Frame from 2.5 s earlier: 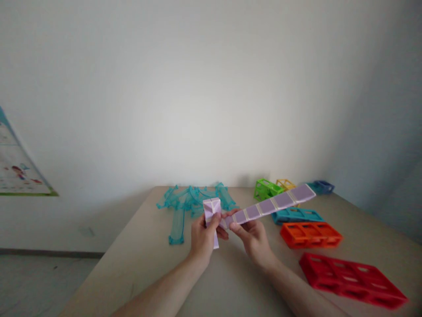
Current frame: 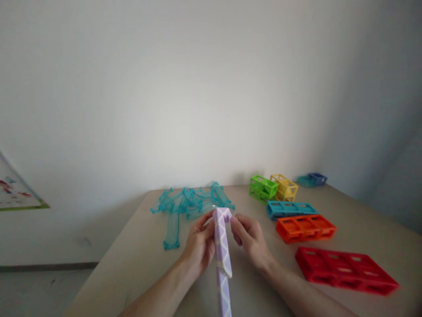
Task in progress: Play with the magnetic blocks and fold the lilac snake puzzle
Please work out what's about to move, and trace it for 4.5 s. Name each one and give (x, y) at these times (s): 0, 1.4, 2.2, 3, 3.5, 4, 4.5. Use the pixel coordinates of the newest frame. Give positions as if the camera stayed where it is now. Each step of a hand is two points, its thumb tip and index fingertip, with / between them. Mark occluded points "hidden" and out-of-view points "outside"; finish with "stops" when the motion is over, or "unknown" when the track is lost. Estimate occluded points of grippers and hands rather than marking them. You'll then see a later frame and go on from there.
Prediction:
lilac snake puzzle: (223, 254) (234, 259) (219, 258) (229, 249) (211, 220) (216, 227) (215, 227)
left hand: (217, 220)/(217, 212) (220, 229)/(220, 235) (216, 223)/(212, 213) (231, 237)/(234, 236) (204, 212)/(207, 213) (204, 211)/(212, 213) (204, 212)/(216, 212)
right hand: (231, 217)/(234, 235) (227, 222)/(225, 214) (225, 227)/(219, 215) (230, 212)/(228, 223) (215, 234)/(213, 228) (215, 235)/(216, 241) (213, 233)/(213, 244)

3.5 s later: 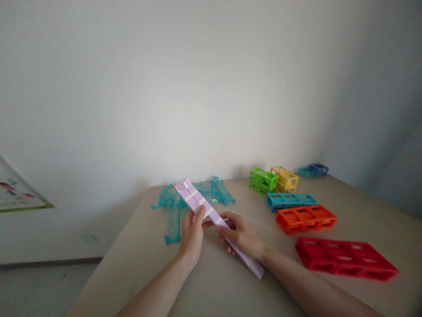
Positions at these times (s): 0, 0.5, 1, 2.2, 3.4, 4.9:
lilac snake puzzle: (211, 214) (215, 220) (214, 220) (201, 201) (212, 215) (231, 268)
left hand: (204, 206)/(206, 207) (203, 205)/(211, 207) (203, 206)/(215, 206) (189, 205)/(195, 199) (207, 211)/(208, 204) (228, 262)/(244, 272)
right hand: (215, 227)/(213, 221) (214, 229)/(216, 234) (212, 227)/(213, 237) (233, 208)/(231, 200) (217, 224)/(214, 231) (242, 267)/(216, 230)

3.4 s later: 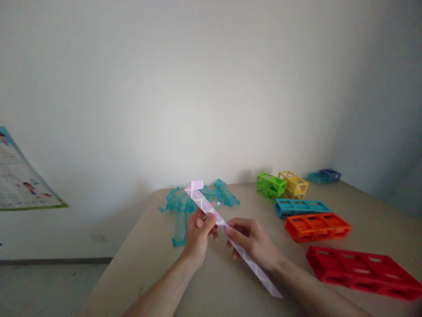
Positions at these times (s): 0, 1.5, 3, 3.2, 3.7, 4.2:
lilac snake puzzle: (219, 220) (240, 275) (246, 263) (249, 266) (252, 272) (249, 273)
left hand: (215, 215)/(215, 208) (236, 269)/(253, 279) (231, 235)/(230, 215) (236, 244)/(231, 219) (238, 250)/(231, 236) (238, 254)/(237, 224)
right hand: (225, 229)/(221, 236) (251, 274)/(224, 236) (239, 232)/(226, 216) (245, 237)/(231, 218) (248, 244)/(233, 224) (244, 244)/(223, 214)

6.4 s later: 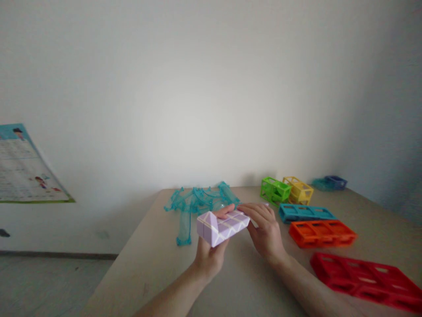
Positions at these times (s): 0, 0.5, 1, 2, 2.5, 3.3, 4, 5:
lilac snake puzzle: (228, 225) (235, 216) (236, 231) (240, 234) (240, 233) (244, 261) (248, 252) (251, 252)
left hand: (228, 232)/(225, 218) (224, 230)/(223, 208) (234, 227)/(239, 224) (238, 228)/(246, 237) (237, 228)/(246, 242) (238, 253)/(267, 278) (247, 260)/(253, 268) (247, 258)/(248, 266)
right hand: (243, 215)/(236, 209) (246, 210)/(241, 200) (251, 208)/(247, 199) (241, 214)/(244, 224) (240, 216)/(242, 225) (242, 236)/(241, 238) (245, 220)/(239, 224) (254, 223)/(246, 224)

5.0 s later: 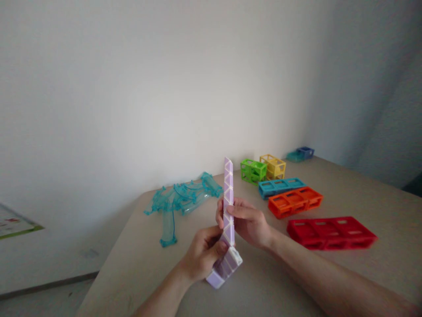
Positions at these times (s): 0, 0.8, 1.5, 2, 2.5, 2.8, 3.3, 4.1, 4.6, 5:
lilac snake puzzle: (229, 238) (225, 223) (224, 218) (209, 207) (211, 205) (212, 205) (214, 200) (203, 211) (196, 217) (207, 212)
left hand: (225, 244)/(230, 250) (224, 235)/(227, 236) (221, 231)/(221, 227) (209, 219)/(210, 210) (211, 219)/(212, 209) (213, 222)/(213, 204) (212, 226)/(205, 203) (219, 226)/(223, 211) (219, 231)/(223, 218) (212, 228)/(217, 213)
right hand: (228, 208)/(221, 211) (218, 209)/(225, 213) (223, 196)/(228, 210) (215, 215)/(212, 212) (216, 211)/(216, 202) (219, 209)/(217, 203) (219, 207)/(216, 203) (205, 233)/(203, 229) (204, 242)/(203, 234) (205, 234)/(208, 219)

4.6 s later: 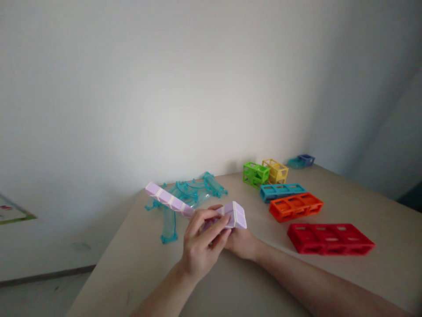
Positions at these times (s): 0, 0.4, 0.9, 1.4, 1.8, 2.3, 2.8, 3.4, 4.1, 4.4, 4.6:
lilac snake puzzle: (201, 214) (213, 210) (226, 202) (224, 208) (221, 210) (219, 209) (200, 205) (223, 215) (229, 242) (212, 222) (212, 221)
left hand: (223, 230)/(230, 217) (217, 226)/(224, 212) (219, 225)/(222, 210) (218, 228)/(218, 216) (218, 225)/(220, 218) (215, 222)/(218, 224) (209, 214)/(206, 207) (225, 227)/(228, 219) (230, 242)/(235, 238) (216, 215)/(210, 206) (210, 213)/(202, 201)
right hand: (209, 239)/(207, 232) (210, 232)/(212, 217) (230, 204)/(225, 204) (235, 204)/(228, 214) (234, 202)/(223, 202) (229, 210)/(221, 194) (227, 207)/(225, 187) (237, 190)/(228, 186) (228, 211)/(213, 209) (216, 220)/(216, 202) (216, 217)/(217, 205)

